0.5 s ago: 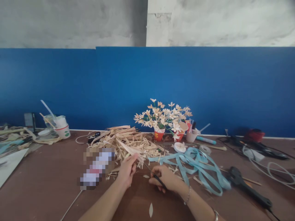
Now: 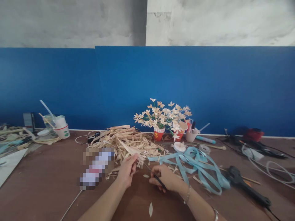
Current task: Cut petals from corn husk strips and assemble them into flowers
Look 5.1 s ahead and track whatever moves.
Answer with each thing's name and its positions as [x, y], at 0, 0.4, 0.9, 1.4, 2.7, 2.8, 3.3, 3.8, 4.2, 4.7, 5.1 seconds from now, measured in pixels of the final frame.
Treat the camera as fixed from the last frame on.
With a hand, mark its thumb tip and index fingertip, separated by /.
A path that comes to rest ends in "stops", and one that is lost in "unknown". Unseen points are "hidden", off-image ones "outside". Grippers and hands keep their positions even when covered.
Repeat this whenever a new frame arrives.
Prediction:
black-handled scissors: [154, 176] [155, 175] [155, 174] [157, 164] [151, 170] [151, 170] [151, 169] [152, 167] [156, 162] [160, 160] [159, 159]
pale corn husk strip: [131, 151] [132, 151] [129, 150] [141, 156] [134, 158] [134, 158] [133, 156] [137, 156] [139, 156] [139, 156] [137, 154]
left hand: [139, 154]/[136, 160] [139, 154]/[137, 161] [135, 153]/[133, 159] [146, 160]/[145, 168] [143, 158]/[141, 163] [142, 158]/[140, 163] [140, 156]/[138, 161] [143, 158]/[140, 164] [144, 158]/[142, 161] [145, 159]/[145, 160] [142, 156]/[143, 155]
right hand: [150, 181]/[152, 180] [150, 181]/[152, 179] [152, 182]/[153, 178] [147, 169]/[153, 164] [144, 175]/[149, 172] [143, 173]/[149, 172] [143, 171]/[148, 172] [143, 170]/[149, 171] [148, 163]/[151, 163] [152, 161]/[156, 158] [151, 162]/[155, 158]

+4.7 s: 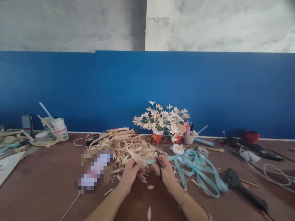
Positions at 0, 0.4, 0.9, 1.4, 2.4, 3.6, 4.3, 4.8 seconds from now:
black-handled scissors: [159, 162] [158, 162] [158, 162] [159, 161] [150, 173] [152, 175] [155, 179] [155, 179]
pale corn husk strip: [137, 158] [136, 156] [142, 162] [144, 161] [134, 159] [136, 159] stops
left hand: [144, 162]/[144, 163] [141, 158]/[142, 158] [148, 166]/[149, 169] [147, 164]/[146, 168] [137, 155]/[137, 161] [138, 154]/[139, 161] [140, 157]/[142, 167] [141, 159]/[141, 169]
right hand: [151, 163]/[155, 160] [150, 164]/[154, 161] [150, 166]/[154, 161] [152, 164]/[156, 160] [143, 179]/[147, 179] [147, 181]/[152, 183] [151, 188]/[156, 187] [152, 189]/[156, 188]

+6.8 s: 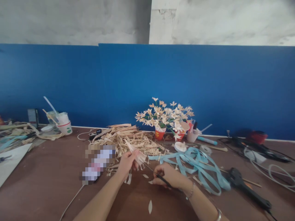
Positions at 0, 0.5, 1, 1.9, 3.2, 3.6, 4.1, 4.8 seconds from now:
left hand: [139, 149]/[139, 157] [139, 149]/[140, 153] [139, 150]/[138, 157] [137, 151]/[137, 154] [141, 153]/[140, 160] [137, 152]/[137, 159] [141, 154]/[139, 161] [142, 155]/[140, 163]

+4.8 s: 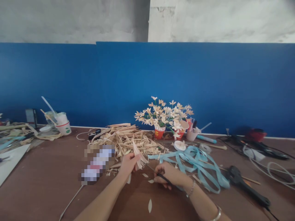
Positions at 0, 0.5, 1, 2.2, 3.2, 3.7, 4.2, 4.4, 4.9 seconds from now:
left hand: [141, 154]/[139, 162] [142, 155]/[140, 163] [144, 156]/[141, 164] [141, 152]/[139, 156] [140, 151]/[139, 157] [142, 153]/[141, 157] stops

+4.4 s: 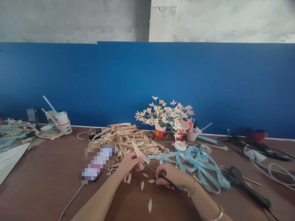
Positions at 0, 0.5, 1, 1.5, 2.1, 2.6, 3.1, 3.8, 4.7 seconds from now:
left hand: [144, 157]/[142, 160] [143, 156]/[142, 159] [143, 157]/[141, 160] [139, 153]/[136, 157] [142, 154]/[139, 158] stops
right hand: [157, 183]/[159, 182] [157, 180]/[160, 180] [157, 182]/[159, 181] [156, 183]/[158, 182] [155, 183]/[158, 182] [156, 183]/[158, 182] [156, 181]/[159, 181] [155, 179]/[158, 178] [153, 178]/[155, 177]

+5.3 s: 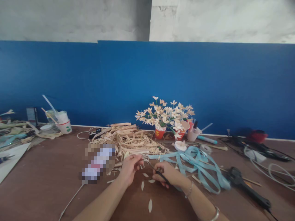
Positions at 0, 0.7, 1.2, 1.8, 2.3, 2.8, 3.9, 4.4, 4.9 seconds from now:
black-handled scissors: [156, 171] [160, 171] [158, 172] [158, 174] [159, 174] [162, 171] [148, 160] [155, 159] [153, 157]
pale corn husk strip: [136, 151] [135, 147] [141, 151] [143, 152] [143, 153] [136, 149] [133, 149] stops
left hand: [143, 155]/[140, 158] [138, 151]/[136, 155] [141, 153]/[140, 159] [143, 155]/[140, 161] [144, 157]/[141, 163] [137, 152]/[137, 154] [149, 170]/[149, 168] [141, 172]/[146, 174] [144, 173]/[147, 175]
right hand: [153, 177]/[155, 177] [158, 179]/[159, 179] [156, 180]/[158, 181] [156, 182]/[158, 182] [157, 182]/[158, 182] [157, 178]/[158, 172] [155, 170]/[154, 168] [162, 166]/[161, 163] [152, 174]/[149, 174]

